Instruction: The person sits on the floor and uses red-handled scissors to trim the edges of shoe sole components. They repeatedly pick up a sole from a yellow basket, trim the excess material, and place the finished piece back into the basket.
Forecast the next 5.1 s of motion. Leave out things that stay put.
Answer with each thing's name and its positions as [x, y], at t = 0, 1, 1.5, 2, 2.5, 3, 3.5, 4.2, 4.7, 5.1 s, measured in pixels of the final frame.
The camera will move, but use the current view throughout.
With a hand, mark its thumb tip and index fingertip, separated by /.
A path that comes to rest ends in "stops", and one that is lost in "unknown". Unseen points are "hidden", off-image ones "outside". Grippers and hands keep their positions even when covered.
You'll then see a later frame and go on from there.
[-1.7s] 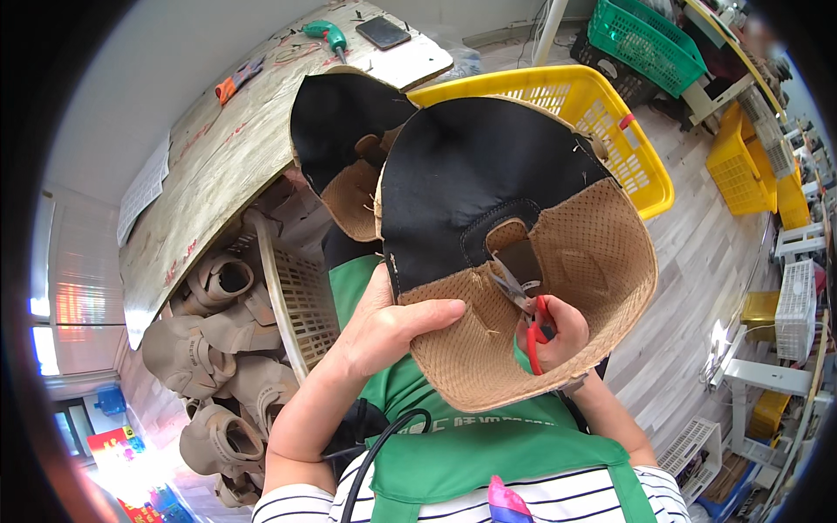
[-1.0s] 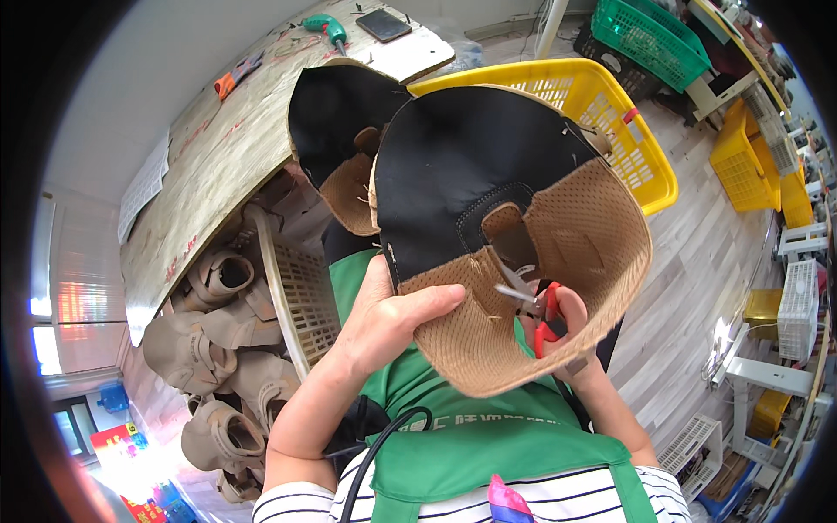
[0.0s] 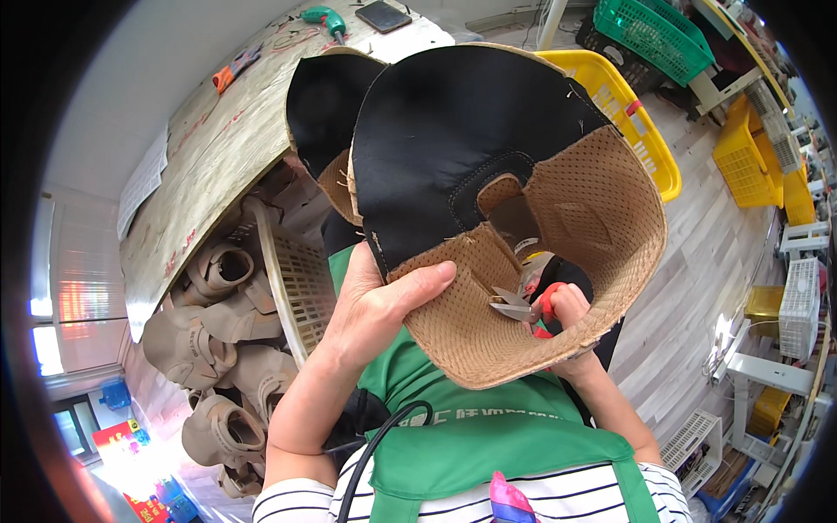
red-handled scissors: [534, 311] [552, 310] [631, 266] [578, 238] [504, 112] [385, 57] stops
tan shoe upper with black toe lining: [504, 216] [509, 234] [510, 244] [340, 136] [355, 125] [333, 172] [315, 193] [317, 204] [323, 222] [330, 221]
nested stack of tan shoe uppers: [324, 131] [324, 131] [324, 131] [324, 131] [324, 131] [443, 137] [435, 152] [429, 176] [431, 181] [433, 186]
left hand: [447, 265]/[427, 236] [418, 293]/[430, 241] [437, 275]/[466, 238] [306, 168]/[298, 152] [381, 199]/[351, 143] [417, 156]/[418, 156] [405, 178]/[403, 167] [405, 158]/[399, 160] [416, 155]/[410, 153] [423, 153]/[416, 151]
right hand: [530, 326]/[549, 317] [537, 327]/[539, 298] [604, 275]/[606, 270] [548, 249]/[545, 237] [491, 123]/[508, 122] [408, 64]/[404, 57] [465, 67]/[463, 70] [515, 201]/[515, 202] [525, 196]/[525, 187] [525, 201]/[520, 196]

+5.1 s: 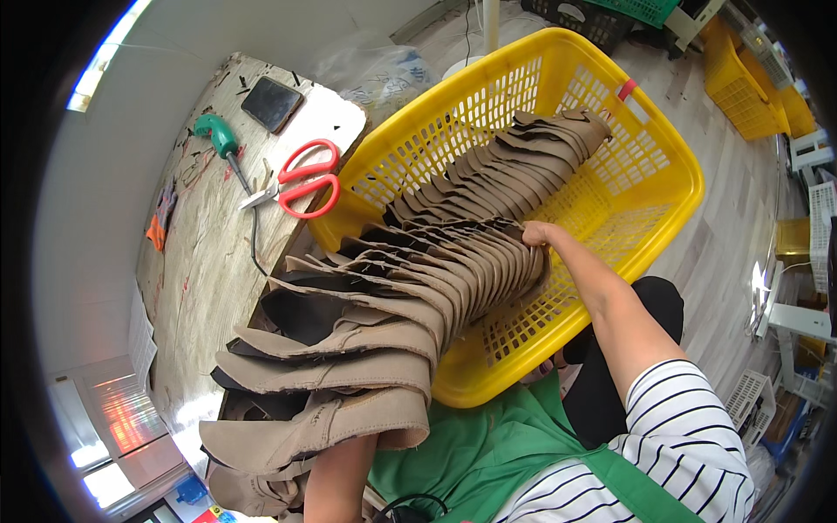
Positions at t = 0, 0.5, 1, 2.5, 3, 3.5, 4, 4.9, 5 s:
tan shoe upper with black toe lining: [320, 429] [325, 433] [342, 430] hidden [432, 341] [431, 340] [427, 336] [430, 329] [431, 330]
nested stack of tan shoe uppers: [416, 288] [421, 290] [457, 282] hidden [557, 233] [551, 241] [550, 247] [542, 249] [542, 250]
left hand: [384, 300]/[378, 280] [392, 295]/[383, 277] [427, 286]/[415, 265] unknown
right hand: [527, 236]/[519, 227] [524, 233]/[523, 234] [572, 194]/[572, 194] [596, 201]/[592, 192] [482, 331]/[475, 303] [487, 325]/[478, 299] [485, 336]/[464, 297] [584, 193]/[590, 190] [577, 201]/[583, 197]

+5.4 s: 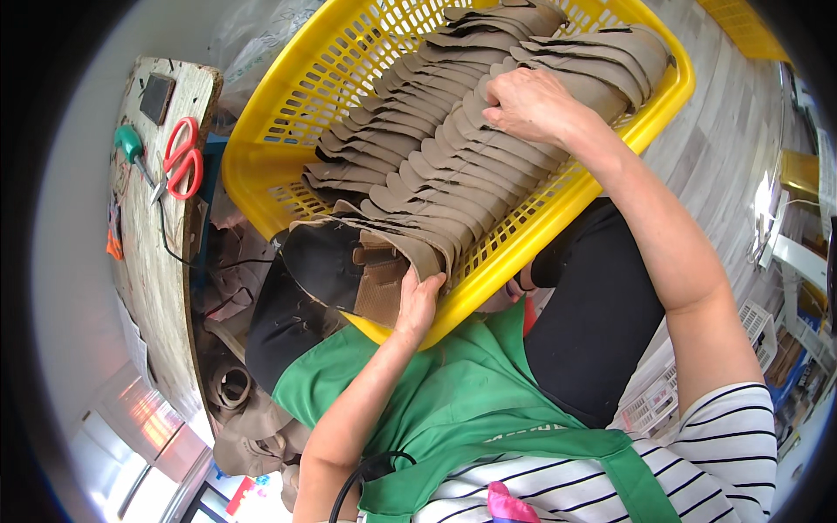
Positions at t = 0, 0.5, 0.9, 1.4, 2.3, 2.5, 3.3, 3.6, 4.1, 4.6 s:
red-handled scissors: [173, 169] [173, 169] [173, 169] [173, 169] [173, 169] [173, 169] [173, 169] [173, 169] [188, 156] [257, 170]
tan shoe upper with black toe lining: [360, 269] [362, 268] [364, 269] [361, 263] [390, 238] [391, 235] [327, 230] [327, 230] hidden hidden
nested stack of tan shoe uppers: [473, 163] [476, 161] [493, 167] [483, 156] [470, 93] [456, 103] [458, 513] stops
large yellow plastic basket: [445, 141] [445, 141] [445, 141] [445, 141] [445, 141] [445, 141] [433, 105] [320, 141] outside outside
left hand: [440, 277]/[437, 253] [441, 278]/[433, 259] [438, 278]/[430, 259] [449, 279]/[439, 254] [438, 239]/[440, 236] [432, 235]/[436, 233] [380, 281]/[379, 279] [391, 265]/[392, 240] [245, 424]/[237, 419] [241, 406]/[237, 409]
right hand: [492, 113]/[505, 106] [480, 121]/[501, 116] [472, 128]/[496, 123] [465, 180]/[480, 167] [607, 86]/[628, 40] [599, 85]/[621, 44] [641, 126]/[642, 126] [438, 62]/[430, 49] [224, 114]/[204, 109] [315, 167]/[311, 146]

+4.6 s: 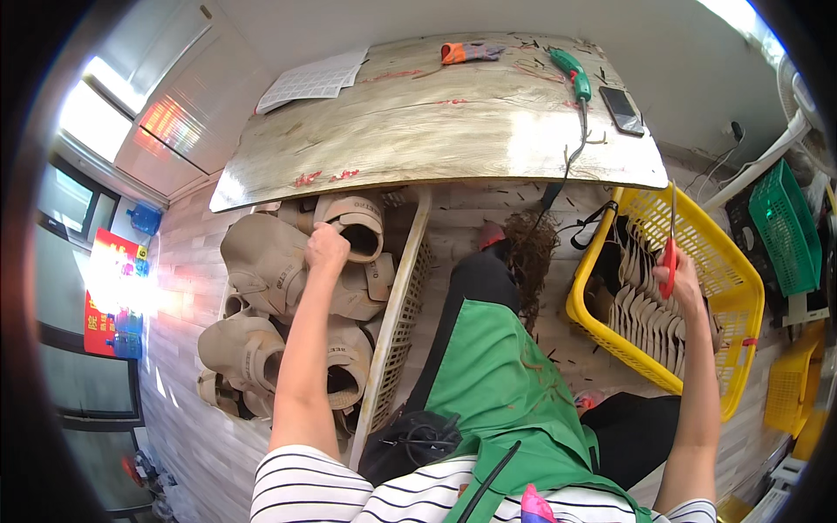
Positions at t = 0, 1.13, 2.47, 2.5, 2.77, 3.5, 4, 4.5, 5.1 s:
red-handled scissors: [670, 251] [706, 360] [623, 402] [624, 402] [626, 403] [625, 421] [628, 417] [625, 401] [616, 393]
tan shoe upper with black toe lining: [349, 225] [612, 324] [633, 343] stops
left hand: [333, 236]/[321, 231] [581, 398]/[580, 345] [570, 400]/[588, 359] [570, 400]/[588, 360] [571, 402]/[586, 362] [575, 400]/[592, 359] [574, 406]/[590, 358] [578, 402]/[594, 358] [576, 384]/[579, 365]
right hand: [659, 271]/[662, 264] [679, 373]/[698, 363] [603, 416]/[596, 398] [602, 418]/[598, 398] [603, 418]/[599, 401] [601, 434]/[603, 430] [606, 428]/[608, 423] [605, 418]/[621, 404] [605, 402]/[622, 411]

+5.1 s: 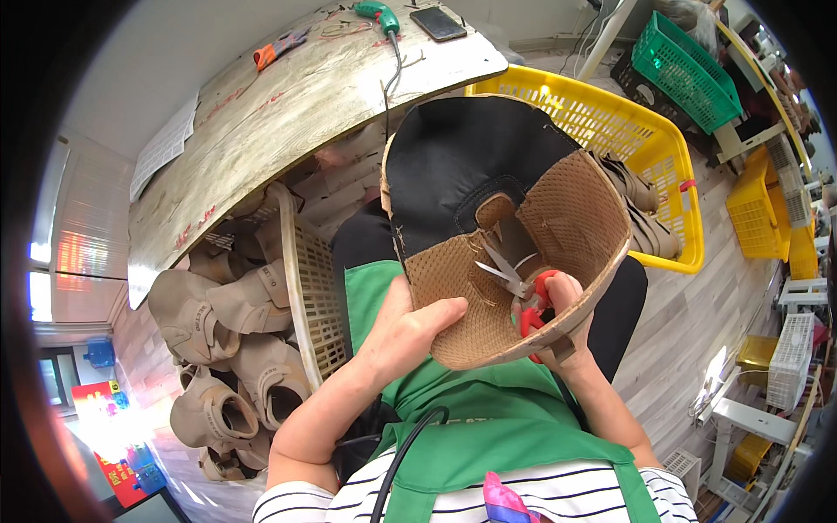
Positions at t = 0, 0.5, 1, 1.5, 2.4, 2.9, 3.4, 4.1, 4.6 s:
red-handled scissors: [523, 290] [534, 284] [540, 294] [531, 311] [580, 348] [493, 303] [539, 184] [546, 167] [546, 176]
tan shoe upper with black toe lining: [502, 229] [514, 229] [513, 223] [503, 220] [488, 213] [504, 216] [526, 175] [561, 149] [538, 170]
tan shoe upper with black toe lining: [251, 299] [251, 299] [251, 299] [251, 299] [251, 299] [251, 299] [251, 299] [249, 305] [208, 276]
left hand: [451, 301]/[455, 279] [472, 308]/[464, 273] [464, 296]/[456, 273] [452, 287]/[463, 279] [429, 287]/[433, 255] [447, 248]/[452, 228] [258, 304]/[241, 296] [244, 315]/[235, 319] [171, 286]/[171, 279]
right hand: [523, 305]/[546, 306] [535, 304]/[549, 293] [532, 311]/[550, 303] [531, 320]/[549, 317] [566, 302]/[574, 298] [509, 306]/[509, 290] [541, 186]/[541, 179] [556, 174]/[554, 164] [527, 184]/[537, 177]

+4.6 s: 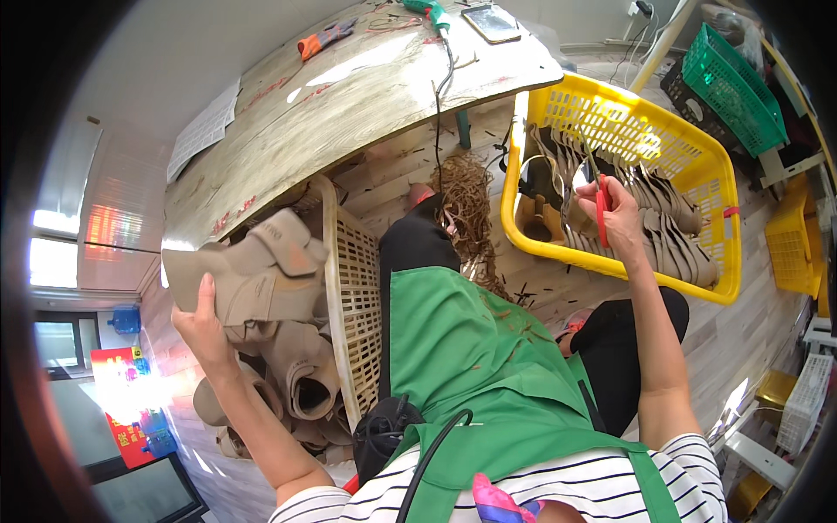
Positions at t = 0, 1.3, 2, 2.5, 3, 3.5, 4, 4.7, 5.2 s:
red-handled scissors: [599, 196] [619, 366] [603, 351] [595, 349] [596, 336] [590, 350] [593, 348] [590, 341] [593, 337]
tan shoe upper with black toe lining: [249, 277] [548, 227] [562, 255] [562, 269] [569, 277] [568, 280] [568, 283] [572, 281] [576, 279]
left hand: [207, 276]/[207, 268] [488, 296]/[490, 273] [490, 317]/[495, 284] [491, 325]/[501, 298] [500, 337]/[509, 313] [497, 342]/[506, 314] [499, 343]/[508, 319] [505, 343]/[513, 320] [509, 343]/[516, 315]
right hand: [579, 203]/[590, 196] [607, 375]/[606, 377] [589, 372]/[596, 376] [577, 374]/[576, 361] [585, 354]/[575, 342] [583, 361]/[573, 355] [584, 365]/[577, 359] [572, 356]/[584, 341] [573, 347]/[589, 330]

